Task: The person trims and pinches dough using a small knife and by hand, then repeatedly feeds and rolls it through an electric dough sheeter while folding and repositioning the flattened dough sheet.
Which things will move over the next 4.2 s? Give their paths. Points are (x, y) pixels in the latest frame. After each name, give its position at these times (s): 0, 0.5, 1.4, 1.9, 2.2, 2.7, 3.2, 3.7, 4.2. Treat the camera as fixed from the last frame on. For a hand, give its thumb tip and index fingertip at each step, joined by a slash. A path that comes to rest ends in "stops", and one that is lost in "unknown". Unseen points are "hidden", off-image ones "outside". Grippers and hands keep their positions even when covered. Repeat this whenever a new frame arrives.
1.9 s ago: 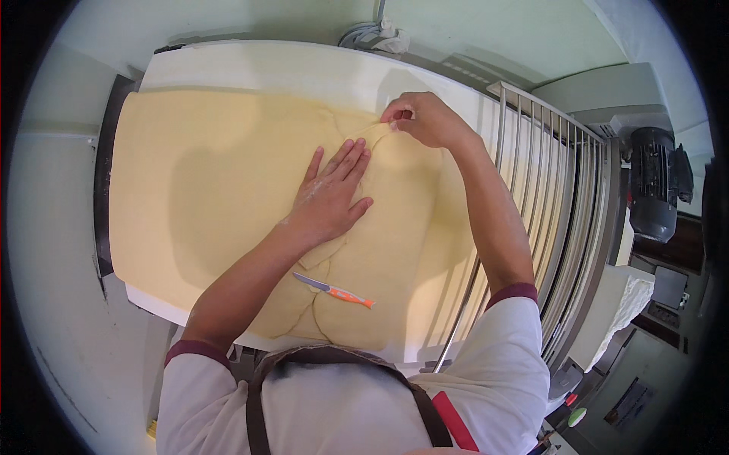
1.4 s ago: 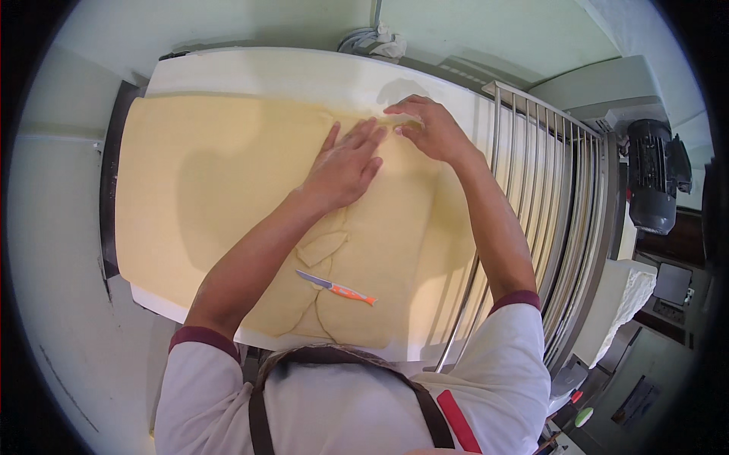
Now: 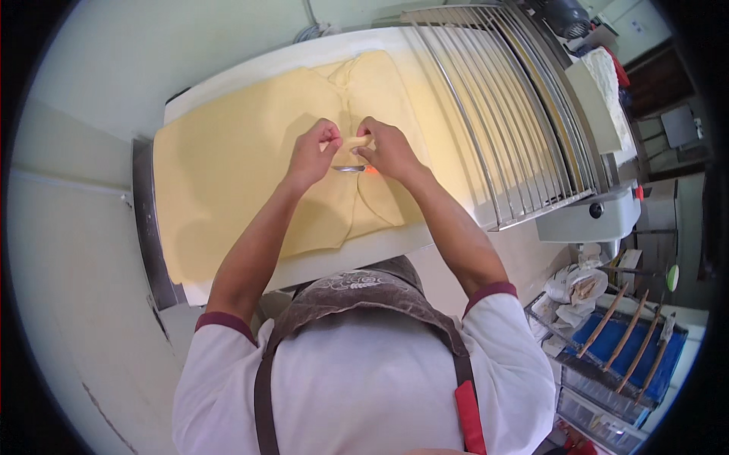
small orange-handled knife: (360, 168) (360, 168) (360, 168) (373, 169) (368, 169) (488, 225) hidden hidden hidden
small dough scrap: (354, 144) (375, 211) (379, 219) (385, 195) stops
left hand: (342, 142)/(339, 131) (366, 197)/(368, 193) (361, 227)/(372, 199) (342, 187)/(343, 175) (360, 182)/(340, 187) (392, 188)/(389, 159) (405, 189)/(396, 154) (392, 70)/(372, 49) (455, 215)/(440, 180)
right hand: (361, 152)/(367, 136) (377, 219)/(385, 208) (387, 224)/(392, 216) (393, 211)/(394, 203) (387, 172)/(390, 155) (478, 234)/(487, 229) (498, 232)/(497, 227) (508, 239)/(502, 233) (636, 184)/(629, 189)

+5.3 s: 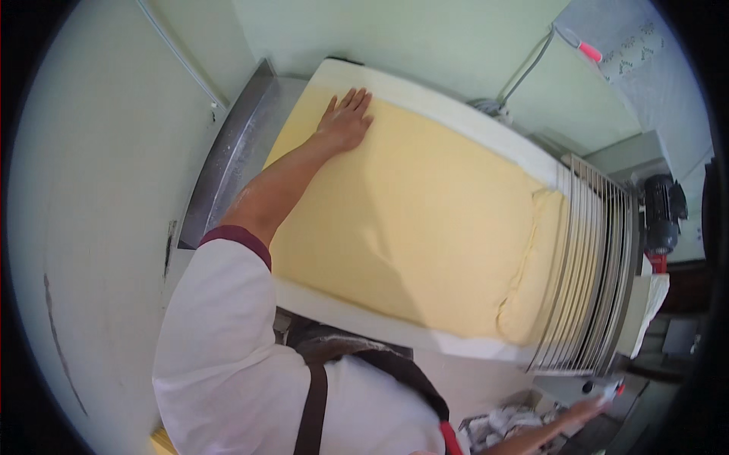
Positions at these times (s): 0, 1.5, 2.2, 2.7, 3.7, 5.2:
large yellow dough sheet: (416, 222) (447, 236) (441, 250) (471, 244) (435, 232) (435, 232)
left hand: (368, 126)/(367, 100) (484, 164)/(483, 141) (509, 164)/(500, 153) (588, 152)/(571, 153) (509, 261)/(512, 227) (387, 276)/(380, 226)
right hand: (596, 398)/(608, 398) (459, 321)/(458, 303) (453, 321)/(454, 306) (516, 349)/(520, 325) (612, 391)/(623, 389) (535, 381)/(538, 375)

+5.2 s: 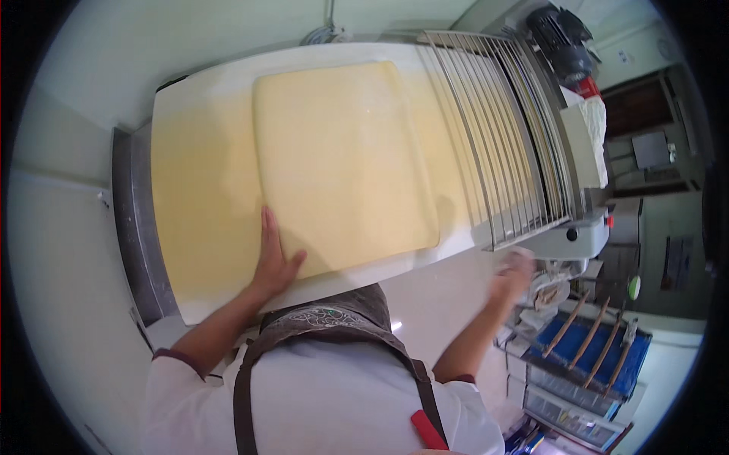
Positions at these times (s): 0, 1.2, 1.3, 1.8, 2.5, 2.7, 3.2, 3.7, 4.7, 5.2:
large yellow dough sheet: (342, 168) (335, 184) (347, 183) (332, 84) (336, 164) (337, 162) (344, 150) stops
left hand: (300, 241)/(267, 203) (397, 81)/(388, 76) (397, 79)/(391, 66) (205, 109)/(191, 83) (256, 206)/(237, 184) (260, 203)/(242, 180) (319, 191)/(302, 159) (321, 190)/(303, 159) (454, 231)/(447, 208) (556, 275)/(552, 269)
right hand: (513, 262)/(513, 254) (431, 239)/(423, 234) (440, 223)/(433, 219) (498, 164)/(502, 135) (435, 146)/(440, 124) (436, 138)/(443, 116) (368, 154)/(370, 120) (422, 191)/(435, 164) (607, 201)/(593, 205) (595, 187)/(584, 185)

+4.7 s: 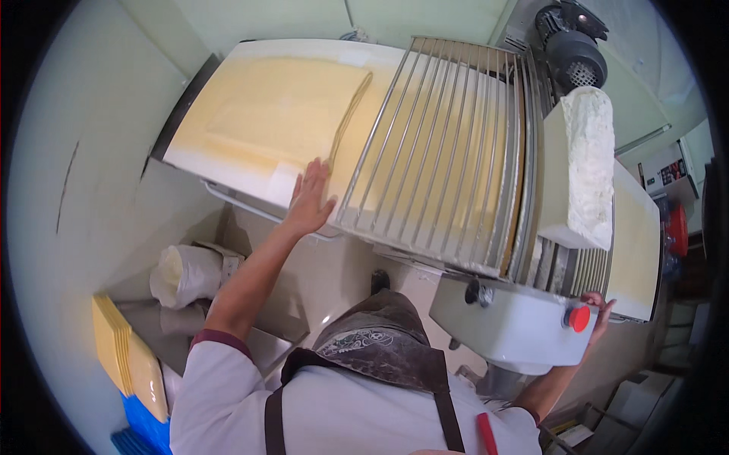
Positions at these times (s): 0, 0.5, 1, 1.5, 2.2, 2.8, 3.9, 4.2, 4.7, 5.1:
metal sheeter thickness lever: (499, 384) (487, 358) (488, 368) (494, 380) (489, 365) (492, 358) (481, 374) (482, 371) (481, 358) (477, 357)
left hand: (330, 197)/(321, 161) (468, 372)/(466, 357) (494, 359)/(496, 359) (475, 373)/(480, 369) (497, 363)/(499, 359) (504, 360)/(498, 356) (470, 367)/(459, 364) (476, 365)/(468, 360) (487, 352)/(476, 349) (485, 351)/(474, 348)
right hand: (614, 301)/(587, 299) (599, 267)/(581, 259) (588, 268)/(570, 266) (551, 354)/(557, 346) (454, 303)/(450, 274) (446, 277)/(450, 248) (570, 335)/(582, 313) (566, 301)/(562, 275) (584, 270)/(567, 265) (562, 342)/(565, 332)

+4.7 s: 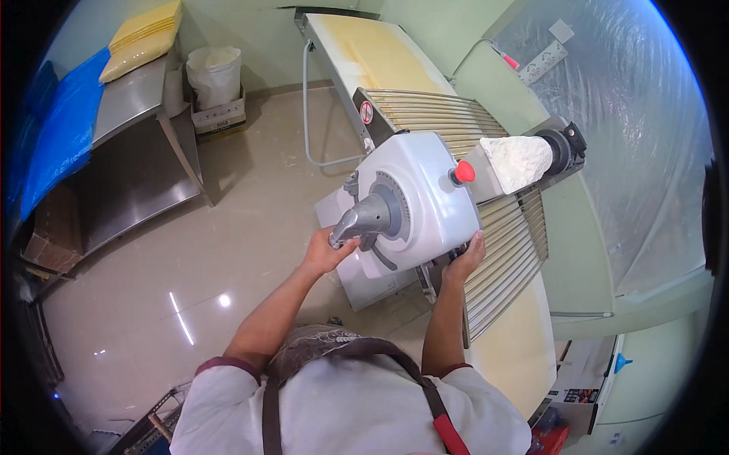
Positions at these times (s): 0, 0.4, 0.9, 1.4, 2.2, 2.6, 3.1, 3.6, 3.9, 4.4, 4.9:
metal sheeter thickness lever: (358, 221) (353, 220) (333, 215) (330, 215) (360, 223) (359, 225) (318, 197) (323, 197) (334, 205) (362, 216) (362, 216)
left hand: (358, 242)/(349, 242) (355, 244)/(347, 242) (338, 226)/(330, 228) (336, 226)/(326, 228) (358, 244)/(351, 242) (354, 244)/(345, 241) (324, 218)/(316, 225) (316, 209)/(310, 220) (328, 206)/(314, 182) (463, 213)/(477, 174) (455, 199)/(453, 155)
right hand: (480, 233)/(467, 227) (443, 222)/(451, 200) (424, 210)/(430, 187) (403, 184)/(406, 164) (386, 131)/(400, 136) (385, 129)/(398, 134) (366, 154)/(371, 145) (492, 305)/(502, 295) (498, 345)/(507, 340) (476, 302)/(486, 285) (508, 295)/(519, 287)

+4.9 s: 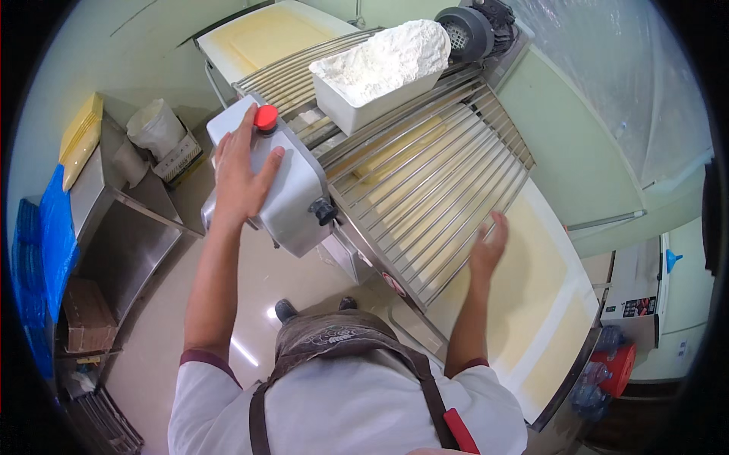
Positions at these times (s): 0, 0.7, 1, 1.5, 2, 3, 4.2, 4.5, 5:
metal sheeter thickness lever: (208, 213) (244, 211) (240, 210) (237, 212) (227, 215) (227, 215) (227, 215) (230, 221) (244, 213)
left hand: (278, 151)/(253, 108) (255, 231)/(255, 228) (252, 228)/(250, 227) (254, 230)/(250, 229) (208, 194)/(210, 173) (264, 74)/(272, 63) (177, 153)/(183, 152) (232, 249)/(238, 236) (253, 237)/(250, 231)
right hand: (478, 228)/(488, 214) (379, 172)/(357, 166) (382, 171)/(361, 174) (320, 164)/(325, 144) (348, 168)/(347, 167) (370, 264)/(371, 265) (359, 181)/(366, 175) (233, 171)/(233, 137) (228, 123)/(250, 116)

